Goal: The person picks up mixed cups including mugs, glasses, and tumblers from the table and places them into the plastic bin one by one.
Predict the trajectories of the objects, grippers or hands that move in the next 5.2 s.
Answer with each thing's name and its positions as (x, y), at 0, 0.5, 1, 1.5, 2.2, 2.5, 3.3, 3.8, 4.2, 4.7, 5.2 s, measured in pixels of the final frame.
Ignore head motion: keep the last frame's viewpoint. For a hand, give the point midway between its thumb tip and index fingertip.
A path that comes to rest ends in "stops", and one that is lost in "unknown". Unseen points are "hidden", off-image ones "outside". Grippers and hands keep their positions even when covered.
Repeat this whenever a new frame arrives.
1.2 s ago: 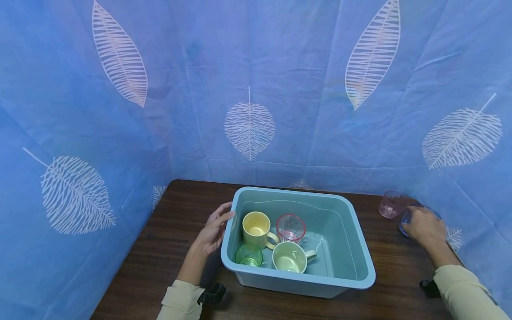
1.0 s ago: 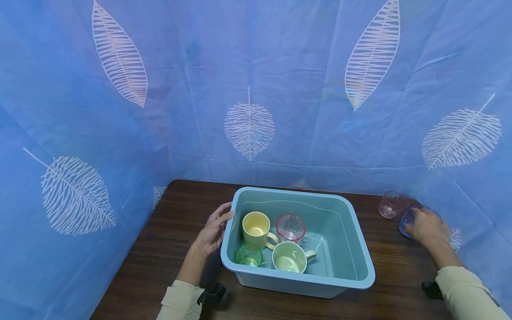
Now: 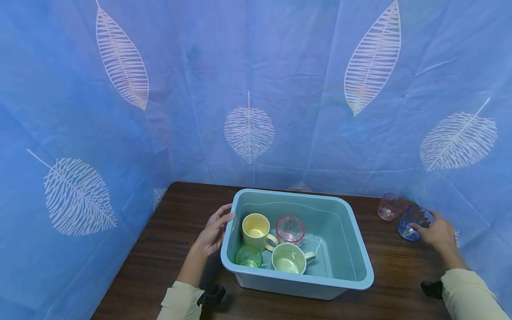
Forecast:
blue transparent tumbler: (415, 223) (414, 224) (413, 225) (416, 230) (412, 232) (412, 232) (409, 229) (407, 229) stops

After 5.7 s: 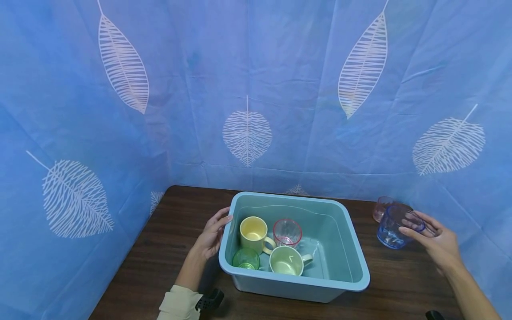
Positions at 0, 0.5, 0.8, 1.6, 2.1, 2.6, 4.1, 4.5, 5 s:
blue transparent tumbler: (399, 226) (400, 224) (402, 224) (401, 223) (400, 222) (398, 220) (391, 215) (389, 216) (383, 217)
right hand: (414, 219) (417, 217) (419, 216) (418, 215) (418, 214) (416, 212) (408, 208) (406, 209) (402, 211)

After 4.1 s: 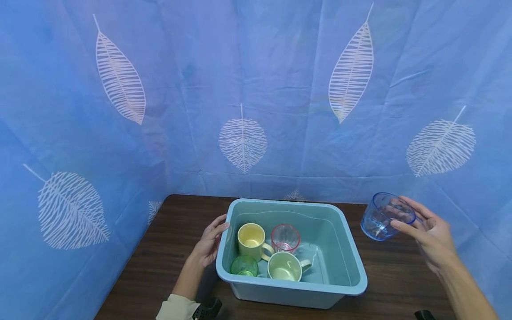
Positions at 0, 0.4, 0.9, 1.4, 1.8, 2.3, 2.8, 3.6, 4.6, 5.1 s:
blue transparent tumbler: (386, 217) (385, 217) (379, 219) (375, 220) (374, 224) (371, 227) (367, 229) (358, 235) (349, 239) (343, 245)
right hand: (403, 209) (401, 210) (397, 212) (393, 213) (393, 215) (389, 217) (386, 220) (375, 224) (365, 233) (359, 236)

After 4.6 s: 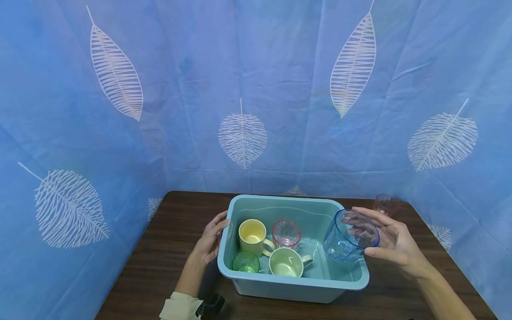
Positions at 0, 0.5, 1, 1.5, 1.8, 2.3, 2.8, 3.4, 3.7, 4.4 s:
blue transparent tumbler: (350, 236) (345, 241) (341, 247) (345, 250) (342, 253) (334, 254) (328, 259) (322, 262) (321, 264) (320, 268)
right hand: (367, 229) (361, 232) (354, 239) (357, 240) (351, 243) (338, 250) (330, 255) (326, 262) stops

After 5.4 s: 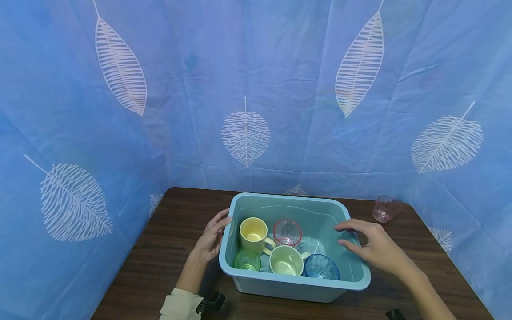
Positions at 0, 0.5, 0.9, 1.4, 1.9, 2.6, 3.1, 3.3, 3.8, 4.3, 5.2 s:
right hand: (344, 236) (356, 232) (361, 232) (366, 236) (370, 240) (371, 233) (371, 230) (370, 229) (372, 226) stops

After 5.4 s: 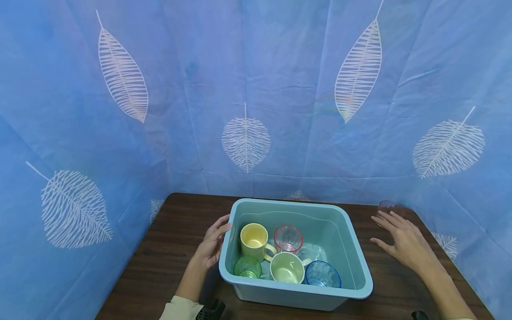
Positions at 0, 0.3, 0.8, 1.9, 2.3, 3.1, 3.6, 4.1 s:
right hand: (375, 230) (375, 230) (375, 228) (378, 228) (380, 227) (387, 227) (391, 224) (390, 223)

